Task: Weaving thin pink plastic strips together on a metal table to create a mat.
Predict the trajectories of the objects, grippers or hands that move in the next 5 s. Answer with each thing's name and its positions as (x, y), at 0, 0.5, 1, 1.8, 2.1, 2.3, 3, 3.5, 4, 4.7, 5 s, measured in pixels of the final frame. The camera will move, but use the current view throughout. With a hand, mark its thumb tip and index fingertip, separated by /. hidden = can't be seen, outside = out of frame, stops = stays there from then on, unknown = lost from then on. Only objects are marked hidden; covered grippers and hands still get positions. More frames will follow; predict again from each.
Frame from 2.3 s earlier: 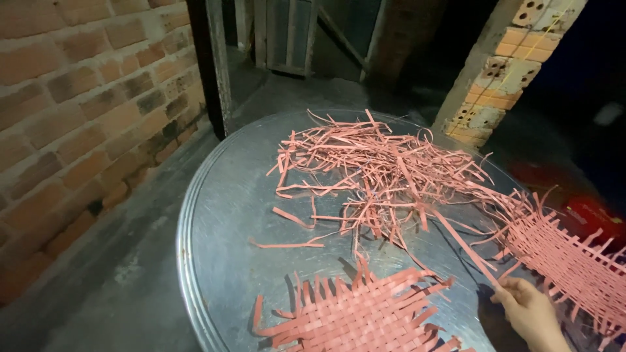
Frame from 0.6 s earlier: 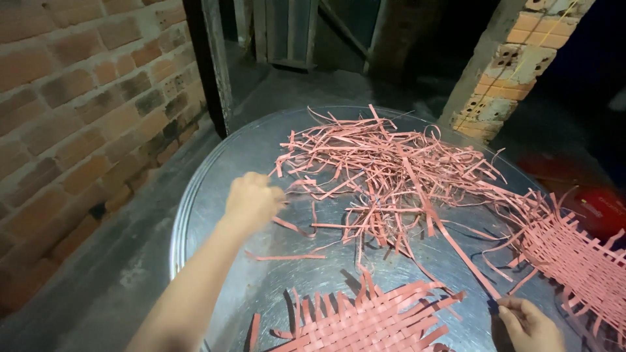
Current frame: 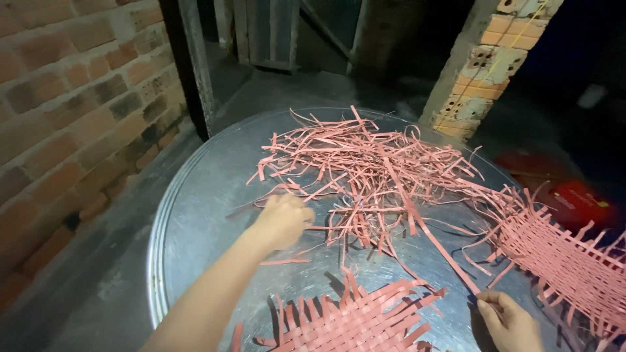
pink plastic weaving strip: (322, 228) hidden hidden (359, 200) (341, 168) (344, 179) (401, 288) (399, 294) (390, 312) (407, 272) outside
left hand: (303, 222)/(309, 225) (351, 243)/(355, 234) (353, 245)/(361, 244) (373, 183)/(367, 204) (336, 143)/(345, 161) (342, 151)/(347, 173) (423, 310)/(397, 300) (406, 324)/outside outside outside outside
right hand: (482, 302)/(479, 302) (481, 304)/(477, 303) (481, 304)/(476, 304) (480, 305)/(475, 304) (478, 306)/(477, 303) (479, 305)/(481, 301) (419, 303)/(418, 298) (414, 293)/(410, 296) (414, 288)/(423, 307) (457, 325)/(445, 315) outside

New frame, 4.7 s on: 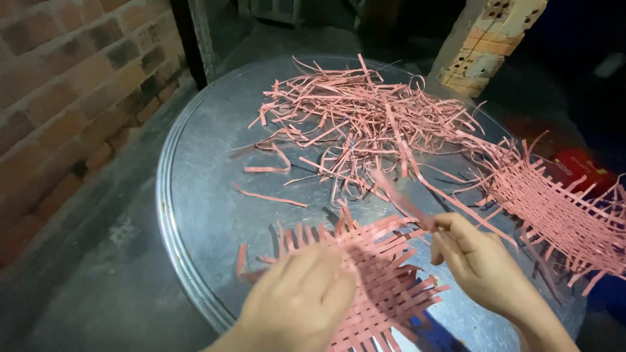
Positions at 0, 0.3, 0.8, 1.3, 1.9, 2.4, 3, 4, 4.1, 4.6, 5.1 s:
pink plastic weaving strip: (399, 199) (377, 276) (399, 305) (402, 314) (407, 311) (402, 321) (409, 326) stops
square pink woven mat: (356, 280) (356, 280) (356, 280) (352, 273) (357, 276) (369, 277) (373, 271) (367, 271) (368, 270) (369, 270) (362, 272)
left hand: (344, 278)/(342, 275) outside (379, 348)/(390, 322) (384, 344)/(387, 325) (393, 345)/(392, 338) (424, 336)/(418, 327) (411, 319)/(410, 318) (392, 330)/(382, 331) (399, 334)/(383, 333) (423, 325)/(387, 336) (410, 329)/(386, 329)
right hand: (440, 238)/(430, 232) (443, 272)/(425, 268) (442, 306)/(427, 304) (442, 313)/(433, 310) (448, 312)/(441, 308) (448, 319)/(428, 313) (437, 330)/(421, 326) (440, 324)/(429, 317) (446, 323)/(431, 317) (430, 323)/(423, 321) (429, 319)/(415, 316)

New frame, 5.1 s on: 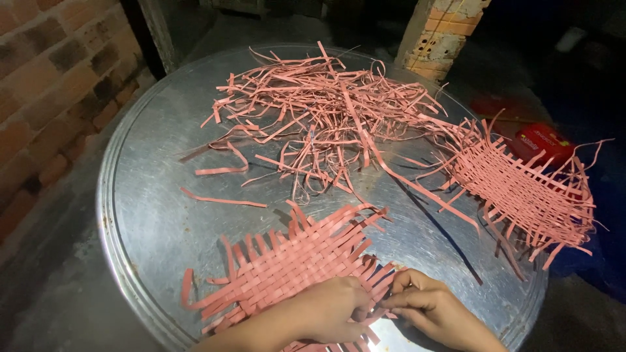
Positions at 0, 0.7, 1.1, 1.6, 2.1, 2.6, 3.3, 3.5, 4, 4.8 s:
pink plastic weaving strip: (370, 320) (371, 313) (371, 312) (361, 320) (349, 329) (349, 330) hidden hidden hidden (352, 344)
left hand: (374, 322)/(350, 325) (357, 326)/(355, 326) (358, 325)/(355, 328) (348, 331)/(346, 324) (335, 329)/(337, 321) (349, 335)/(323, 340) (354, 337)/(361, 348) outside (361, 343)/(363, 342) (351, 311)/(345, 319)
right hand: (391, 310)/(377, 308) (386, 308)/(376, 303) (382, 304)/(379, 302) (368, 321)/(368, 332) (356, 322)/(350, 329) (353, 331)/(344, 323) (363, 325)/(364, 332) (362, 326)/(363, 333) (365, 326)/(356, 326) (370, 341)/(360, 335)

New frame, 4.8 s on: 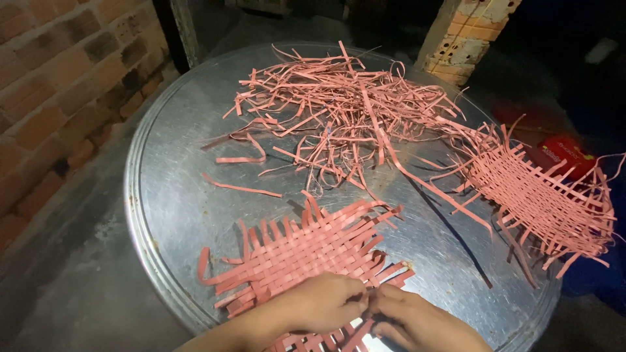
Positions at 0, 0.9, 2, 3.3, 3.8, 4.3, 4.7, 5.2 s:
left hand: (360, 302)/(353, 310) (344, 337)/(342, 310) (328, 313)/(331, 321) unknown
right hand: (378, 329)/(368, 325) (363, 315)/(366, 318) (339, 343)/(320, 334) (358, 337)/(355, 330) (357, 336)/(358, 332) (359, 329)/(360, 333) (363, 346)/(361, 335) (359, 336)/(349, 335)

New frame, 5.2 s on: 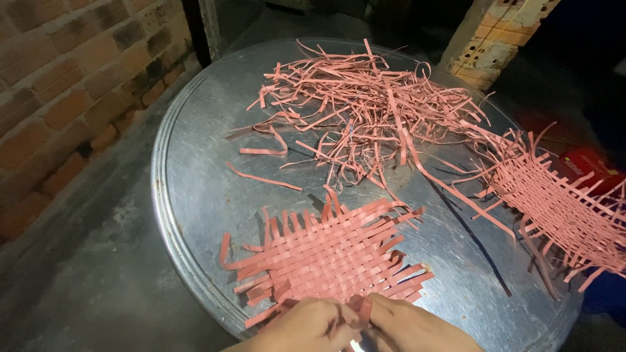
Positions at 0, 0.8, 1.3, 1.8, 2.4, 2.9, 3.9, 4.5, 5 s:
left hand: (350, 320)/(342, 340) (372, 324)/(357, 319) (341, 345)/(343, 324) (338, 330)/(341, 316) (344, 330)/(343, 316) (326, 346)/(322, 336) (355, 345)/(348, 339) (332, 329)/(331, 336) (328, 347)/outside
right hand: (375, 332)/(366, 329) (365, 336)/(343, 319) (374, 312)/(376, 311) (369, 315)/(368, 314) (370, 317)/(362, 307) (349, 349)/(346, 340) (333, 346)/(316, 335) (349, 351)/(335, 346) (344, 345)/(331, 339)

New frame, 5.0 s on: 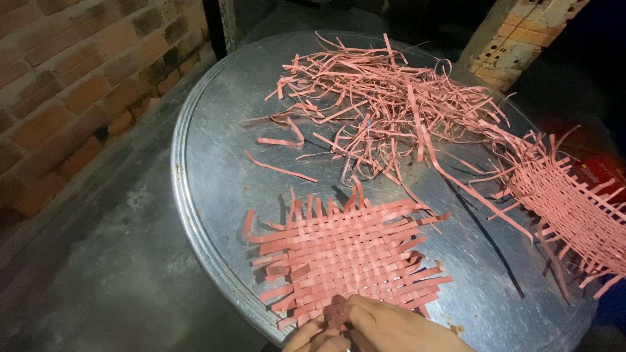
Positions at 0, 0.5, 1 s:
left hand: (341, 337)/outside (330, 332)/(327, 350) (341, 309)/(328, 324)

